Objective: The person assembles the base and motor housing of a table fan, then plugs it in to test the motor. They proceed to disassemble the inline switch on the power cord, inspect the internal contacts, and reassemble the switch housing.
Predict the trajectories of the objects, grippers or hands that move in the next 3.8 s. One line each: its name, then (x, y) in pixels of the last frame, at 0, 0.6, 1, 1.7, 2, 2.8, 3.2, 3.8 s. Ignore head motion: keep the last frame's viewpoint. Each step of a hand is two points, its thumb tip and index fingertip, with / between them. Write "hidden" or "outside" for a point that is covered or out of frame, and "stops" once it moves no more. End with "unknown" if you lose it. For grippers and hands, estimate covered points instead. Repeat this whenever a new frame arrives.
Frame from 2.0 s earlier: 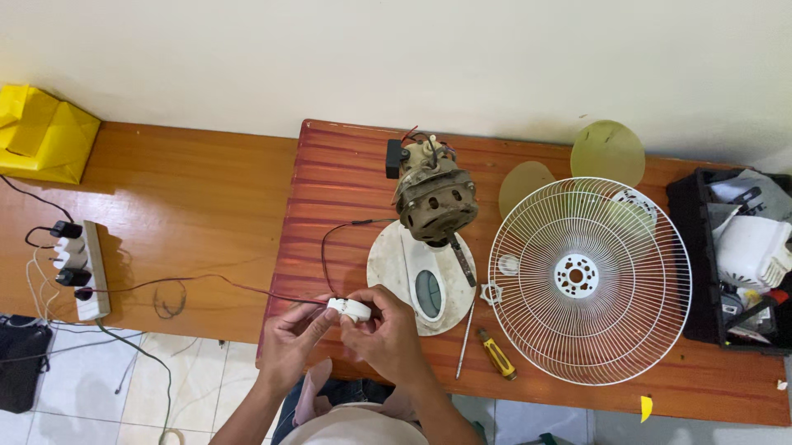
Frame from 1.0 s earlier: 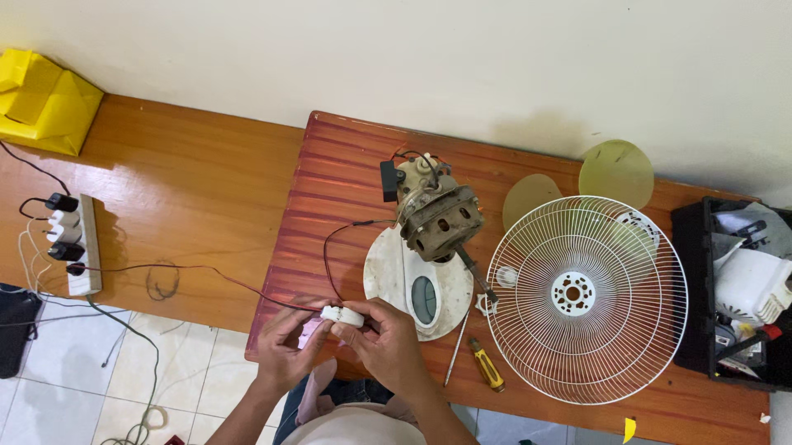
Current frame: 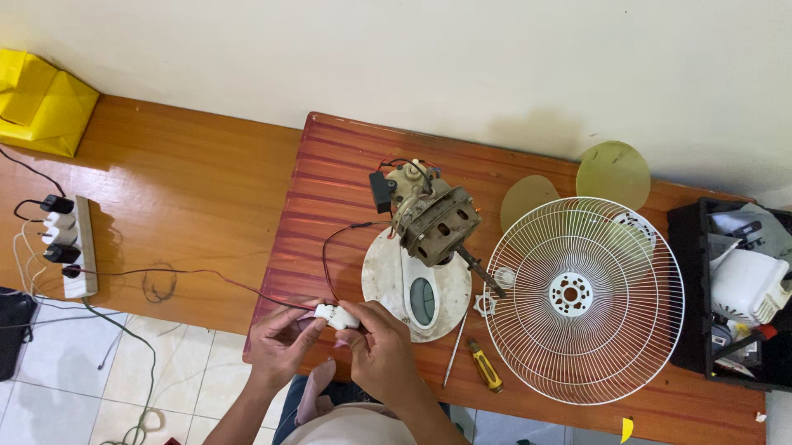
white inline switch on power cord: (337, 316) (338, 317) (332, 318) (330, 324) (333, 328) (329, 318) (318, 317) (307, 327)
left hand: (320, 325)/(320, 304) (326, 327)/(323, 307) (317, 326)/(313, 307) (311, 328)/(314, 310) (313, 328)/(320, 312) (317, 330)/(321, 306) (322, 335)/(312, 292) (317, 338)/(294, 303)
right hand: (338, 329)/(338, 302) (338, 329)/(343, 299) (331, 330)/(338, 303) (320, 336)/(329, 308) (319, 337)/(332, 320) (325, 335)/(323, 305) (327, 338)/(327, 301) (323, 353)/(317, 315)

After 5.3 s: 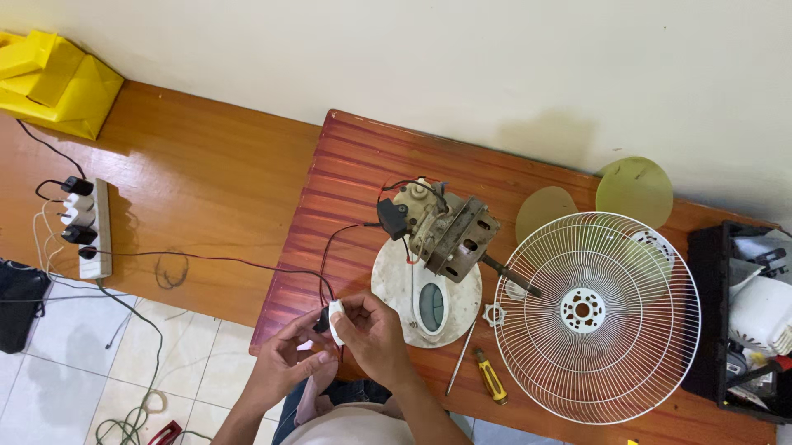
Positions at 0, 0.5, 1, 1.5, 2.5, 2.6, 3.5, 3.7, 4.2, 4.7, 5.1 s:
left hand: (329, 356)/(323, 310) (330, 358)/(324, 310) (326, 356)/(321, 313) (319, 340)/(316, 311) (307, 330)/(310, 317) (304, 324)/(311, 314) (306, 329)/(315, 314) (294, 326)/(277, 309) (318, 330)/(315, 316) (311, 330)/(289, 305) (311, 332)/(312, 321)
right hand: (336, 316)/(335, 310) (338, 317)/(336, 310) (338, 317)/(333, 313) (331, 324)/(325, 310) (323, 329)/(318, 313) (325, 328)/(318, 308) (327, 341)/(333, 311) (327, 342)/(330, 312) (333, 337)/(339, 309) stops

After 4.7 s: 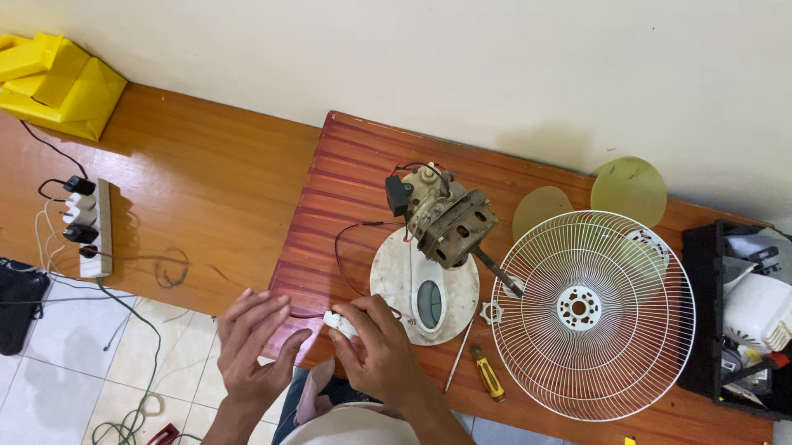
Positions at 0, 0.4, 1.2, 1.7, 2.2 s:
left hand: (311, 330)/(289, 305) (311, 331)/(311, 320) (318, 344)/(307, 330) (323, 340)/(322, 318) (327, 343)/(328, 323)

